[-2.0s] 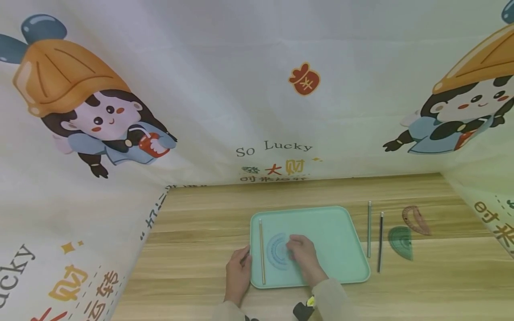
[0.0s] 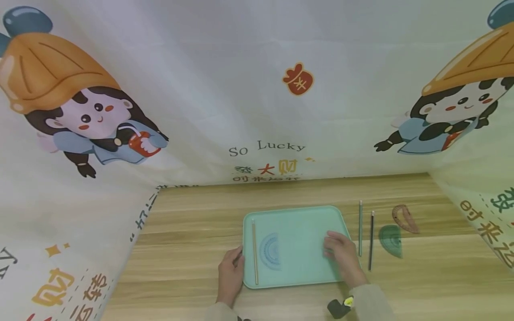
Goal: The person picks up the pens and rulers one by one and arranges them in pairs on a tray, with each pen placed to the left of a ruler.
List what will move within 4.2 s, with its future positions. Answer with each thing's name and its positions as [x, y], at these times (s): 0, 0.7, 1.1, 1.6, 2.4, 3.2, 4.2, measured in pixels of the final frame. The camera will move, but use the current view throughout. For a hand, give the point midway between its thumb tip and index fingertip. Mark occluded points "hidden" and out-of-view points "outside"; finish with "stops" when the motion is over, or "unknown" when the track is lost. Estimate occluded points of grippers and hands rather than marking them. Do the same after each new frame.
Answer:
right hand: [317, 232] [334, 235] [344, 237] [358, 239] [357, 243] stops

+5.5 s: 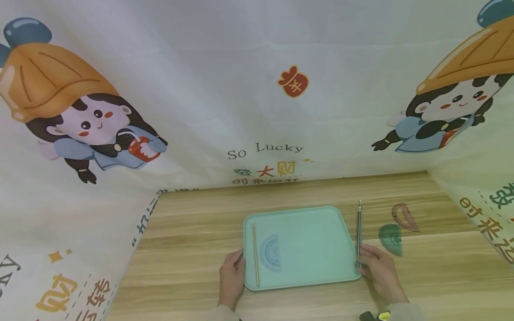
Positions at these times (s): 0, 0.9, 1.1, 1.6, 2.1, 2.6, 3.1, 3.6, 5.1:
dark blue pencil: [359, 238] [350, 241] [348, 241] [341, 241] [331, 246] [325, 244] [317, 244] [308, 245] [291, 247]
right hand: [345, 245] [338, 249] [337, 249] [330, 249] [322, 253] [316, 252] [309, 252] [301, 252] [285, 253]

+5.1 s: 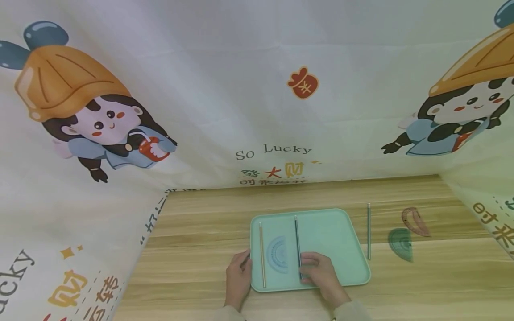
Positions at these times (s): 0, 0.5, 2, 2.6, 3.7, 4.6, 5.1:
right hand: [292, 255] [290, 255] [291, 260] [293, 259] [315, 247] [333, 244] [338, 244]

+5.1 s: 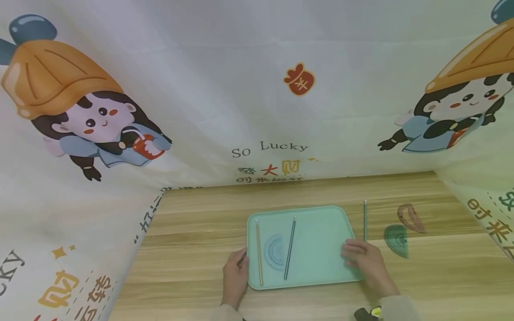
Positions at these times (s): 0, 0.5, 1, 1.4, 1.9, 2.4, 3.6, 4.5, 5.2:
green protractor: [397, 240] [397, 240] [397, 240] [397, 240] [396, 236] [396, 236] [391, 235] [383, 237] [378, 239]
right hand: [334, 241] [349, 240] [364, 239] [377, 235] [383, 232] [380, 233] [377, 236] [374, 235] [371, 236]

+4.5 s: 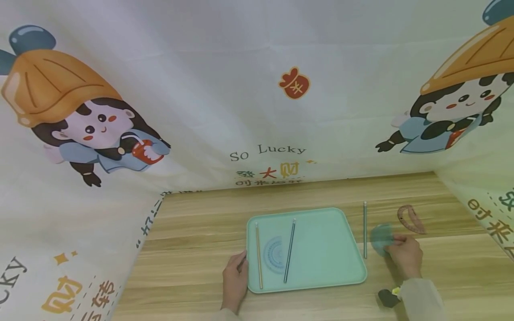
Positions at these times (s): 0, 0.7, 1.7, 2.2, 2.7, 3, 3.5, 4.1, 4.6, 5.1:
green protractor: [382, 239] [378, 241] [363, 237] [346, 239] [327, 241] [320, 240] [313, 239] [305, 240] [302, 239] [300, 240]
right hand: [374, 237] [371, 238] [359, 235] [343, 234] [325, 237] [317, 236] [310, 235] [303, 235] [298, 235] [297, 236]

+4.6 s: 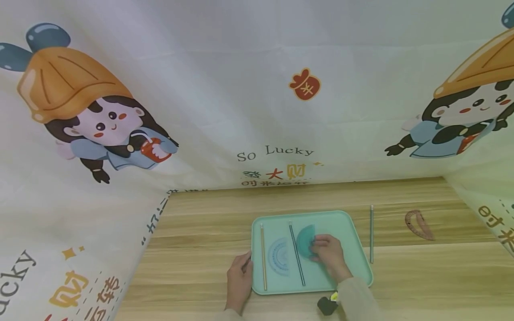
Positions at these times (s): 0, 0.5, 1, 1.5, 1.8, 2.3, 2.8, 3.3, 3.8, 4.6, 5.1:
right hand: [303, 237] [302, 238] [304, 240] [306, 240] [307, 241] [309, 241] [308, 243] [316, 237] [325, 235] [337, 234] [348, 233]

